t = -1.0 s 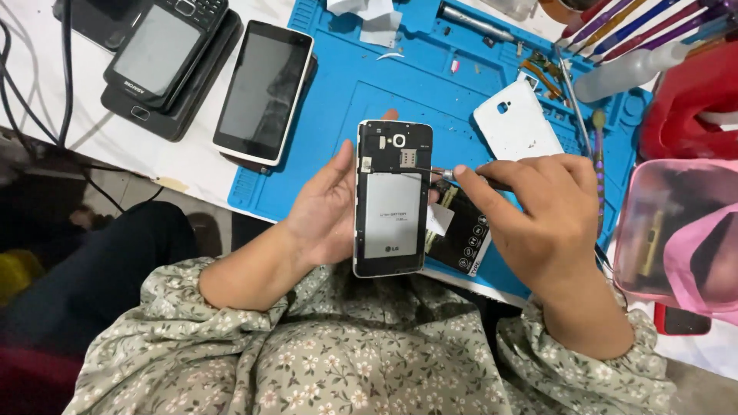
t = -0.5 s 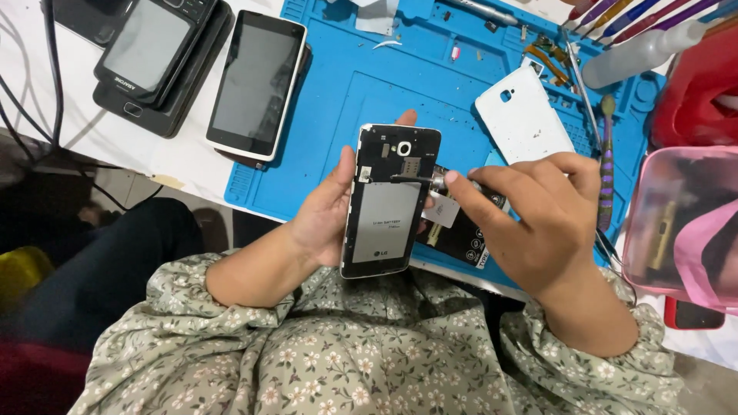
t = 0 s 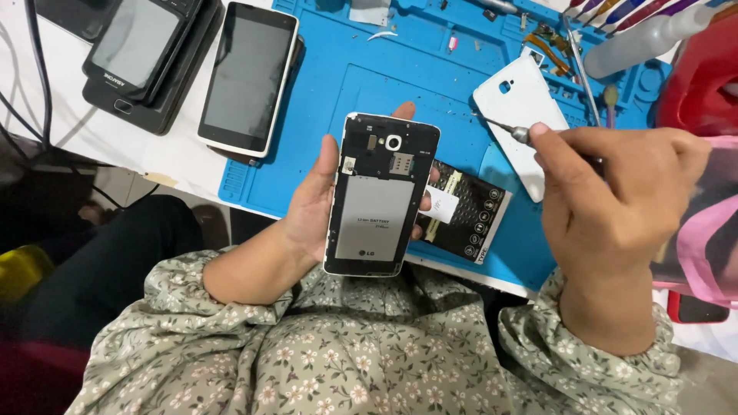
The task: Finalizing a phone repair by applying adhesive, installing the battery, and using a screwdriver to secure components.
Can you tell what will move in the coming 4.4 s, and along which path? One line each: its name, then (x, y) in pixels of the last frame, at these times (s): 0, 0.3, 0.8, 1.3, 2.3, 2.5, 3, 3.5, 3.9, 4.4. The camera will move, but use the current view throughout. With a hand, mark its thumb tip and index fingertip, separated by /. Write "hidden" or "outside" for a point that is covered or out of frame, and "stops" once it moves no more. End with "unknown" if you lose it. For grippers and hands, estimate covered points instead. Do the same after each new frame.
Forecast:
LG smartphone with open back: (379, 196) (382, 195) (384, 198) (396, 205) (411, 214) (415, 215) (416, 218) (410, 225) (412, 225) (407, 229)
precision screwdriver with silver and black handle: (536, 138) (499, 150) (496, 149) (487, 155) (497, 170) (503, 174) (498, 172) (501, 175) (502, 177) (502, 181)
left hand: (325, 137)/(409, 107) (330, 142)/(409, 111) (337, 162)/(400, 112) (355, 188)/(405, 118) (406, 200)/(434, 130) (412, 202)/(436, 131) (418, 208)/(443, 135) (419, 215)/(447, 140) stops
right hand: (556, 130)/(531, 129) (512, 137)/(491, 143) (503, 141)/(489, 143) (488, 143)/(494, 150) (506, 170)/(512, 169) (481, 189)/(509, 155) (504, 172)/(516, 181) (493, 181)/(520, 175) (491, 182)/(510, 179) (498, 179)/(497, 185)

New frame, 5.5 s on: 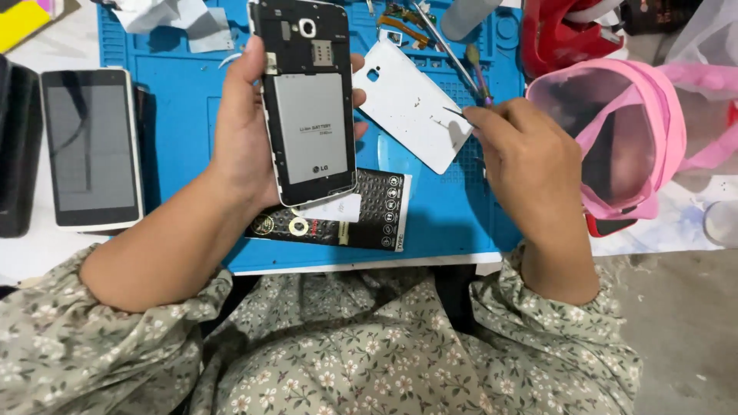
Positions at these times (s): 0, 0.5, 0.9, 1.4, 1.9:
LG smartphone with open back: (306, 104) (321, 114) (315, 113) (307, 109) (299, 112)
curved metal tweezers: (465, 115) (453, 117) (452, 122) (410, 164) (353, 194)
left hand: (254, 45)/(351, 56) (273, 58)/(357, 67) (266, 56)/(353, 61) (250, 56)/(340, 63) (234, 57)/(329, 60)
right hand: (486, 119)/(473, 111) (471, 117)/(462, 113) (469, 121)/(459, 115) (439, 170)/(414, 157) (398, 206)/(360, 195)

